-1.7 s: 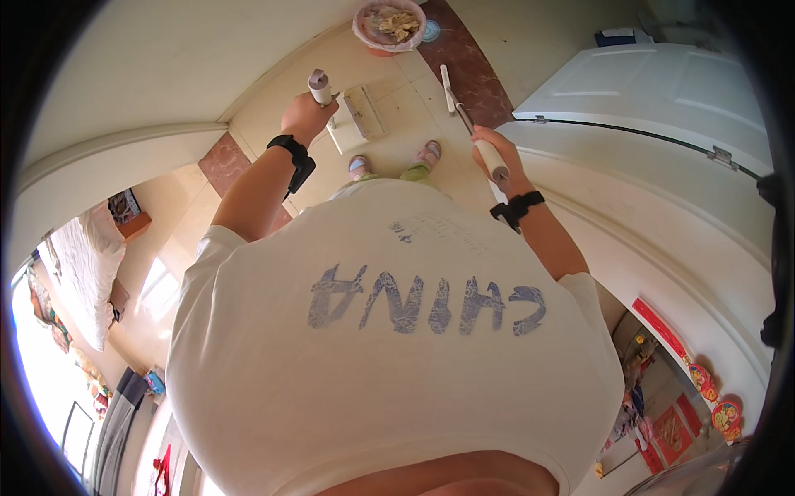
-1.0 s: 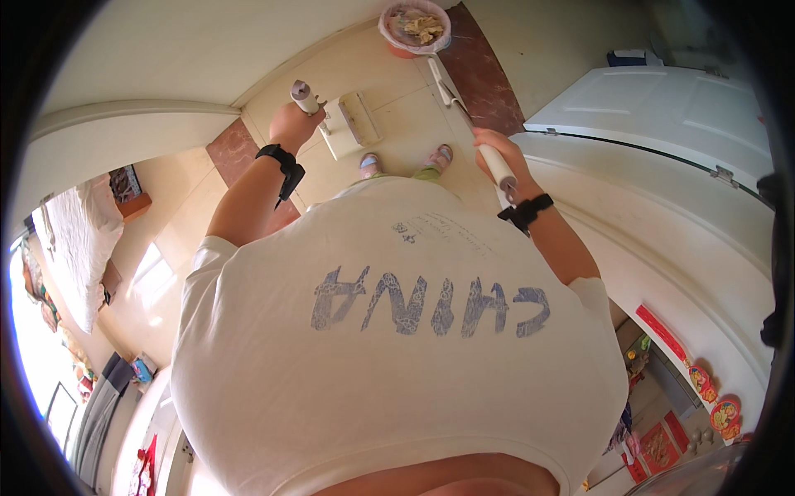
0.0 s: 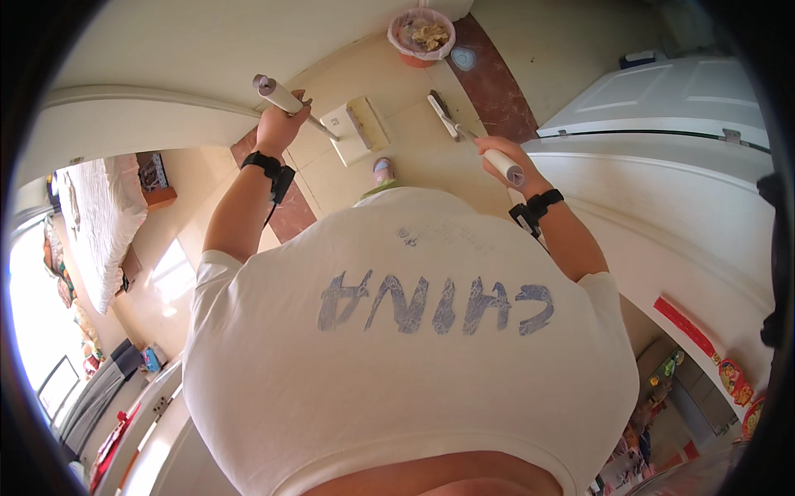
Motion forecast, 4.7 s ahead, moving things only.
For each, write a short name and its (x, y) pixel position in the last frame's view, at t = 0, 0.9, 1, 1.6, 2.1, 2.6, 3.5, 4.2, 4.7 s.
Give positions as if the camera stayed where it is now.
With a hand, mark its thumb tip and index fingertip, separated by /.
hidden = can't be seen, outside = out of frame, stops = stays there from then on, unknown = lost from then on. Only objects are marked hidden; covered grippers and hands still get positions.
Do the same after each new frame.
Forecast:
white long-handled dustpan: (352, 131) (445, 30) (445, 28) (427, 17) (415, 25) (347, 100) (328, 136) (345, 105) (351, 116)
white broom with metal shaft: (468, 135) (601, 241) (605, 243) (587, 246) (588, 271) (505, 233) (88, 99) hidden (286, 33)
left hand: (309, 106)/(301, 92) (393, 95)/(410, 85) (389, 89)/(408, 80) (390, 97)/(409, 88) (338, 91)/(363, 60) (316, 90)/(304, 86) (340, 113)/(348, 88) (367, 122)/(384, 104) (332, 75)/(331, 65)
right hand: (483, 163)/(481, 153) (533, 195)/(534, 186) (534, 197)/(535, 188) (522, 191)/(522, 182) (519, 201)/(520, 198) (497, 162)/(492, 153) (353, 95)/(349, 83) (353, 85)/(351, 73) (419, 85)/(422, 74)

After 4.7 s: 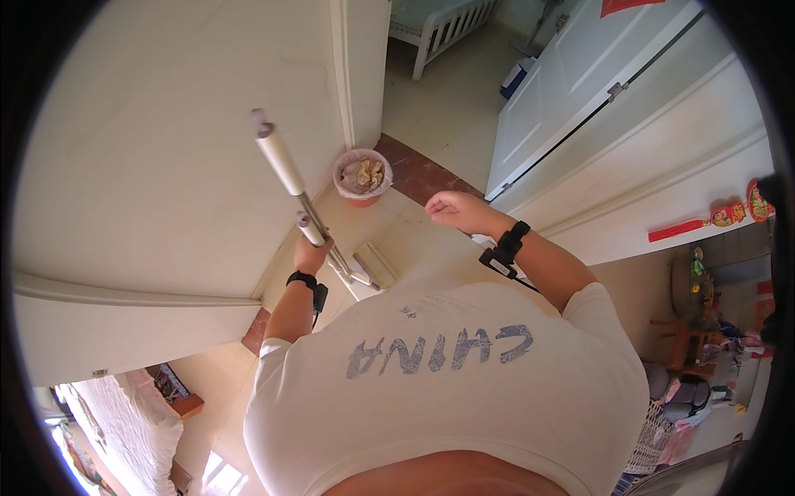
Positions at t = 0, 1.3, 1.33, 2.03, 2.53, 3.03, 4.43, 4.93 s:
white broom with metal shaft: (311, 213) hidden hidden hidden (360, 34) hidden hidden hidden
left hand: (332, 240)/(325, 232) (404, 131)/(402, 114) (405, 126)/(405, 107) (431, 59)/(431, 53) (398, 32)/(395, 28) (360, 18)/(356, 17) (290, 11)/(289, 13) (292, 14)/(289, 15)
right hand: (431, 218)/(426, 209) (485, 121)/(483, 117) (488, 119)/(486, 115) (492, 60)/(489, 58) (435, 20)/(431, 20) (400, 2)/(396, 3) outside outside

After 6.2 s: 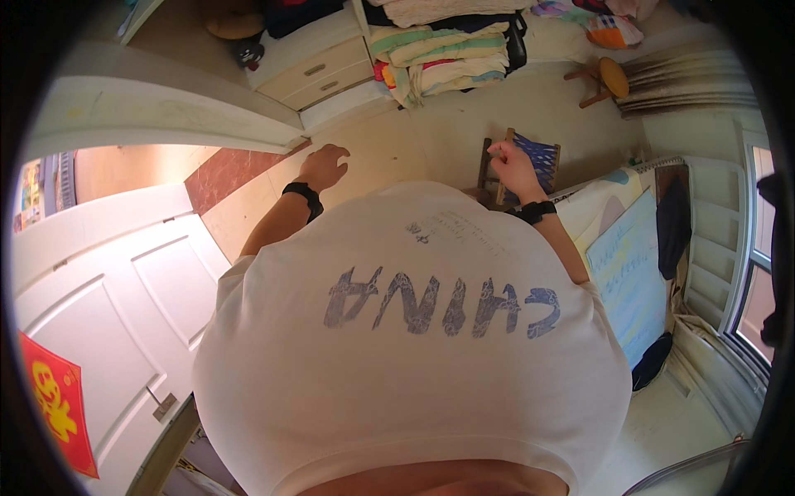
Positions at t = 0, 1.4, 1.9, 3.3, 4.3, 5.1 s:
left hand: (344, 165)/(346, 155) (384, 142)/(389, 130) (330, 148)/(333, 135) (448, 99)/(450, 89) (495, 32)/(499, 33) (502, 27)/(502, 17)
right hand: (493, 160)/(491, 151) (510, 177)/(510, 171) (478, 131)/(477, 126) (568, 159)/(568, 156) (563, 105)/(563, 108) (626, 69)/(624, 66)

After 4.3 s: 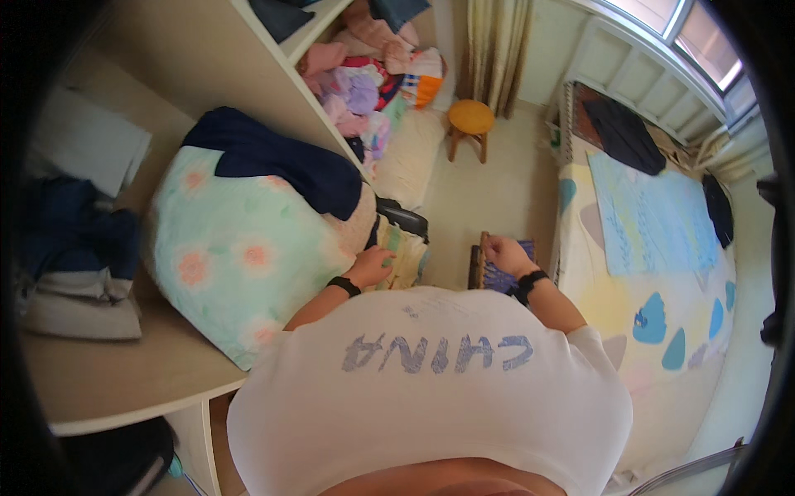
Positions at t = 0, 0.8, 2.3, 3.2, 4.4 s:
folding stool with blue woven seat: (503, 269) (503, 269) (503, 269) (503, 269) (497, 291)
round wooden stool: (471, 120) (471, 120) (471, 120) (471, 126) (489, 160)
left hand: (389, 266)/(390, 258) (385, 240)/(374, 229) (517, 182)/(506, 187) (550, 208)/(545, 220) (522, 267)/(525, 263)
right hand: (486, 252)/(489, 252) (475, 129)/(471, 128) (486, 92)/(485, 92) (476, 117)/(466, 109) (482, 143)/(477, 144)

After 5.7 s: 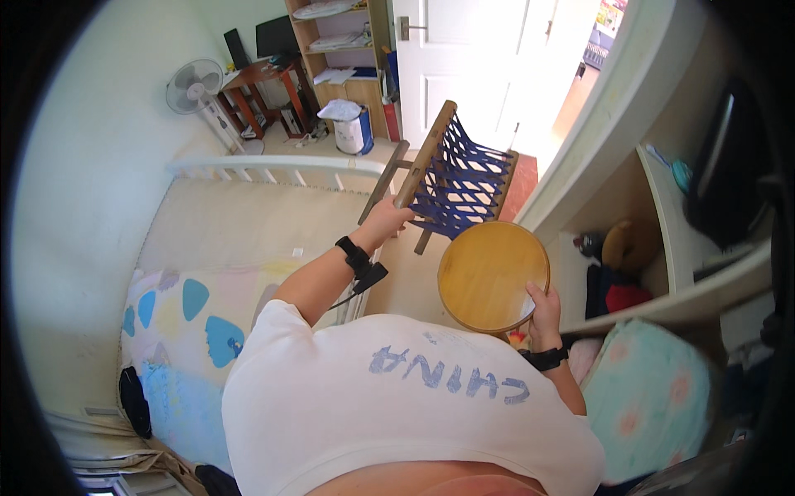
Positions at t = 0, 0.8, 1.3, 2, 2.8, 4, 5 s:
folding stool with blue woven seat: (457, 177) (500, 85) (520, 90) (585, 102) (606, 116) (587, 133) (583, 144)
round wooden stool: (493, 277) (517, 125) (525, 125) (585, 128) (613, 142) (617, 146) (588, 127)
left hand: (411, 215)/(410, 209) (474, 100)/(469, 100) (503, 102)/(498, 101) (570, 105)/(567, 104) (595, 118)/(593, 120) (582, 140)/(581, 142) (584, 152)/(584, 154)
right hand: (530, 283)/(529, 274) (539, 127)/(539, 128) (538, 127)/(539, 132) (594, 132)/(594, 136) (624, 144)/(623, 146) (626, 144)/(624, 145) (588, 120)/(587, 121)

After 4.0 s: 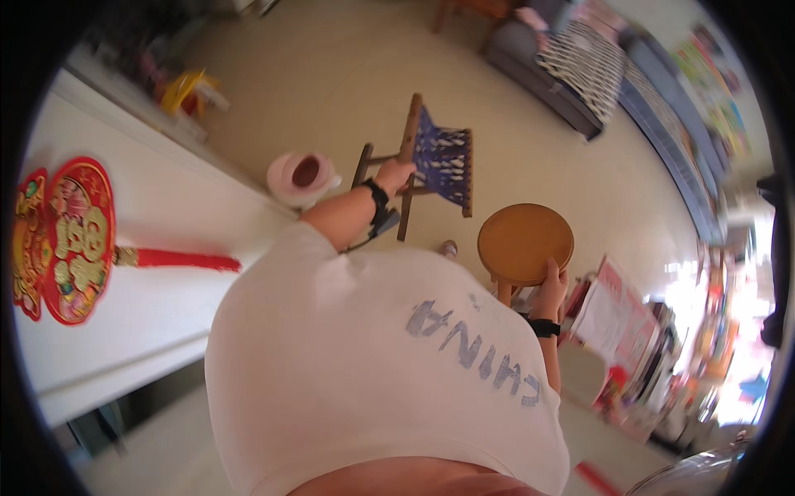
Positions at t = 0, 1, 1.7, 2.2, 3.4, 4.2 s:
folding stool with blue woven seat: (440, 159) (422, 177) (409, 204) (395, 205) (417, 236) (417, 236)
round wooden stool: (525, 244) (535, 160) (458, 95) (394, 119) (323, 203) (331, 216)
left hand: (417, 168)/(415, 172) (426, 198)/(426, 200) (430, 224)/(431, 227) (428, 230)/(430, 235) (465, 211)/(464, 217) (462, 198)/(460, 204)
right hand: (552, 261)/(550, 256) (549, 146)/(547, 147) (466, 87)/(462, 84) (397, 97)/(401, 94) (325, 183)/(325, 186) (351, 167)/(349, 170)

